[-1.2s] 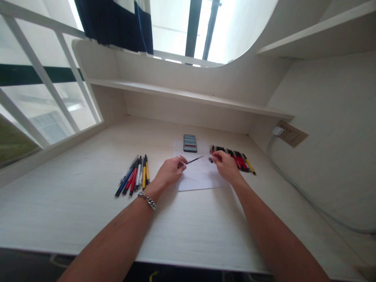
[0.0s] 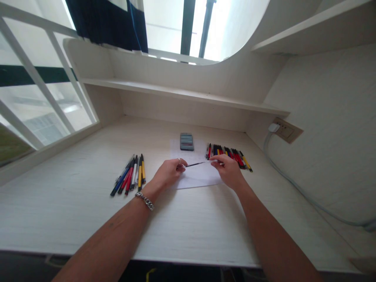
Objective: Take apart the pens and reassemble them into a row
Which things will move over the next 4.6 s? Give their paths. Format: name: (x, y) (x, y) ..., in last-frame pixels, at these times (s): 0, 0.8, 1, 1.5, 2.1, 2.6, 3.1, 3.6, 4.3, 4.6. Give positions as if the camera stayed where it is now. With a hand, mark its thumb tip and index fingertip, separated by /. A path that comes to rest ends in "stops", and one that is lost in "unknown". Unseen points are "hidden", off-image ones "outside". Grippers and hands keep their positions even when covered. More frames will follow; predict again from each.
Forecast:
white and clear pen: (187, 166) (193, 168) (195, 170) (195, 168) (195, 169) (195, 167) (196, 167) (204, 159) (229, 160) (227, 161)
clear pen front barrel: (211, 161) (200, 168) (199, 169) hidden hidden hidden hidden hidden hidden hidden
left hand: (184, 168)/(188, 166) (189, 172)/(193, 170) (189, 173)/(193, 171) (189, 172)/(192, 170) (189, 172)/(191, 168) (190, 171)/(191, 168) (190, 172)/(190, 164) (195, 172)/(190, 157) (189, 172)/(189, 165) (184, 173)/(188, 167)
right hand: (213, 163)/(209, 160) (204, 169)/(201, 167) (202, 171)/(200, 169) (205, 169)/(203, 165) (205, 166)/(205, 175) (204, 167)/(204, 169) (205, 166)/(204, 168) (200, 165)/(200, 164) (237, 145)/(227, 160) (233, 145)/(223, 158)

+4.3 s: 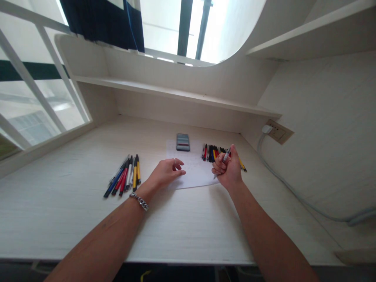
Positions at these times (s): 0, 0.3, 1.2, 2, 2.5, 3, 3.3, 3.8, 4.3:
white and clear pen: (224, 161) (222, 161) (209, 163) (209, 163) (210, 162) (195, 165) (194, 167) (192, 167) (251, 149)
right hand: (232, 145)/(222, 160) (228, 146)/(219, 159) (199, 164)/(201, 165) (199, 164)/(200, 165) (201, 160)/(201, 162) (208, 153)/(203, 159) (208, 153)/(202, 160) (203, 172)/(200, 172) (253, 156)/(254, 155)

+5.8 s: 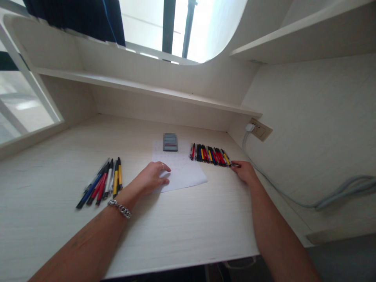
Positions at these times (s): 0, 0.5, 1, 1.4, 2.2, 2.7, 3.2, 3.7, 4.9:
clear pen with metal clip: (98, 174) (98, 174) (96, 176) (94, 177) (164, 160) (173, 171) stops
left hand: (168, 180)/(171, 172) (167, 180)/(169, 172) (111, 165)/(113, 164) (92, 177)/(93, 179) (155, 166)/(155, 163) (166, 177)/(166, 169) (165, 178)/(166, 169) (170, 173)/(170, 171) (170, 174)/(171, 172)
right hand: (233, 167)/(231, 162) (232, 164)/(231, 158) (190, 177)/(186, 176) (190, 177)/(186, 175) (191, 176)/(186, 176) (192, 177)/(188, 175) (183, 164)/(182, 160) (181, 171)/(179, 171) (183, 163)/(181, 170)

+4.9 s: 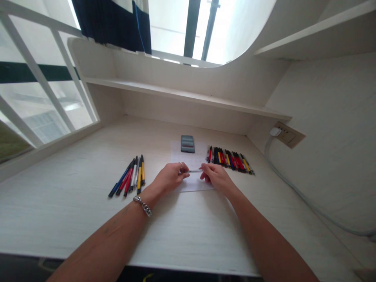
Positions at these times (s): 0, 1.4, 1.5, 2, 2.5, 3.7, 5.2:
clear pen with metal clip: (192, 171) (192, 171) (192, 170) (179, 167) (180, 168) (180, 169) hidden
clear pen front barrel: hidden (198, 170) (199, 170) (204, 165) (197, 167) stops
black ink refill: hidden hidden hidden (187, 166) (188, 167) (188, 168) (195, 172)
left hand: (189, 175)/(189, 174) (187, 173)/(193, 170) (186, 172)/(192, 170) (178, 169)/(182, 168) (180, 169)/(183, 169) (182, 169)/(181, 170) (178, 164)/(180, 163)
right hand: (202, 165)/(199, 172) (200, 170)/(198, 170) (201, 171)/(199, 169) (208, 169)/(207, 166) (200, 168)/(196, 165) (201, 170)/(198, 170) (203, 173)/(201, 174)

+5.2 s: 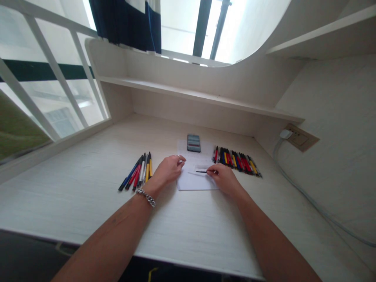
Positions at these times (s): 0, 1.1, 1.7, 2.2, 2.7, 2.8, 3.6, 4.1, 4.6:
left hand: (184, 162)/(186, 161) (200, 175)/(202, 175) (198, 175)/(201, 172) (198, 173)/(198, 174) (196, 172)/(196, 173) (196, 172)/(196, 173) (200, 171)/(201, 173) (189, 165)/(194, 162) (193, 169)/(196, 166)
right hand: (209, 172)/(207, 173) (199, 173)/(196, 174) (200, 175)/(198, 173) (204, 175)/(202, 174) (202, 176)/(199, 176) (202, 176)/(199, 176) (201, 172)/(199, 171) (204, 177)/(200, 177) (202, 175)/(200, 171)

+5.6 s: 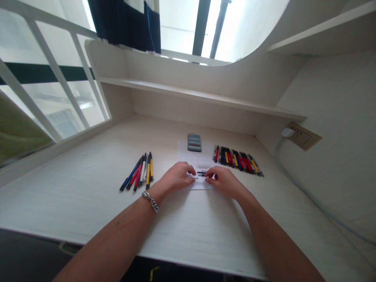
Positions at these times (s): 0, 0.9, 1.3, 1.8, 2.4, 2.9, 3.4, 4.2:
clear pen with metal clip: (193, 176) (194, 180) (196, 180) (200, 172) (196, 166) (195, 167) (196, 170) (198, 170)
left hand: (194, 179)/(196, 176) (192, 168)/(192, 169) (192, 168)/(193, 169) (202, 176)/(204, 175) (196, 169)/(195, 167) (195, 170)/(195, 168) (196, 172)/(197, 170) (199, 172)/(200, 171)
right hand: (207, 179)/(205, 178) (211, 175)/(208, 177) (206, 180)/(205, 179) (205, 174)/(202, 172) (204, 176)/(200, 175) (204, 177)/(200, 178) (209, 169)/(204, 168) (204, 169)/(201, 166)

